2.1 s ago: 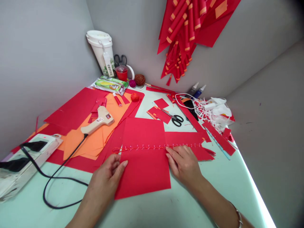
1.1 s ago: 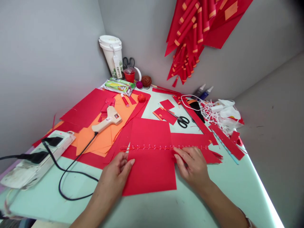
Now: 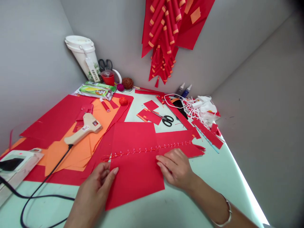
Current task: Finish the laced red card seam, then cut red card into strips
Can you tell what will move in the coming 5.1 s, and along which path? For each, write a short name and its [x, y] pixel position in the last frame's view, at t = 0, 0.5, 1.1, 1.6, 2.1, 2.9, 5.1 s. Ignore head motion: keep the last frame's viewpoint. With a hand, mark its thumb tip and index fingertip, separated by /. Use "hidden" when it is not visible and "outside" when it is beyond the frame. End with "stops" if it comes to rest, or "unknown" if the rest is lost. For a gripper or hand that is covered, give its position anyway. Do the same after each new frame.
right hand: [161, 163]/[157, 159] [159, 167]/[155, 162] [159, 166]/[155, 162] [160, 166]/[155, 162] [175, 152]/[171, 147] [191, 143]/[190, 146] [168, 160]/[159, 151]

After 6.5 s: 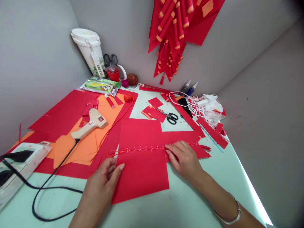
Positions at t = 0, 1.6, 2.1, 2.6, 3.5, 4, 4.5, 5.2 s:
right hand: [170, 151]/[165, 146] [169, 155]/[165, 148] [170, 156]/[166, 150] [168, 156]/[165, 148] [165, 158]/[164, 149] [164, 165]/[162, 156] [179, 224]/outside [167, 189]/[153, 173]

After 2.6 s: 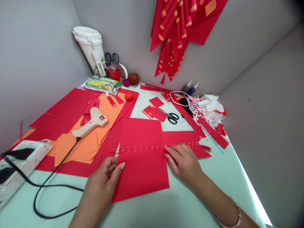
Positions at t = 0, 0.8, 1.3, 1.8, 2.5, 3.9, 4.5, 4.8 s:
red card fan and firecracker decoration: [146, 156] [146, 156] [147, 155] [145, 158] [150, 160] outside outside outside
right hand: [169, 155]/[165, 148] [166, 158]/[164, 149] [165, 164]/[163, 156] [181, 223]/outside [167, 188]/[154, 172] unknown

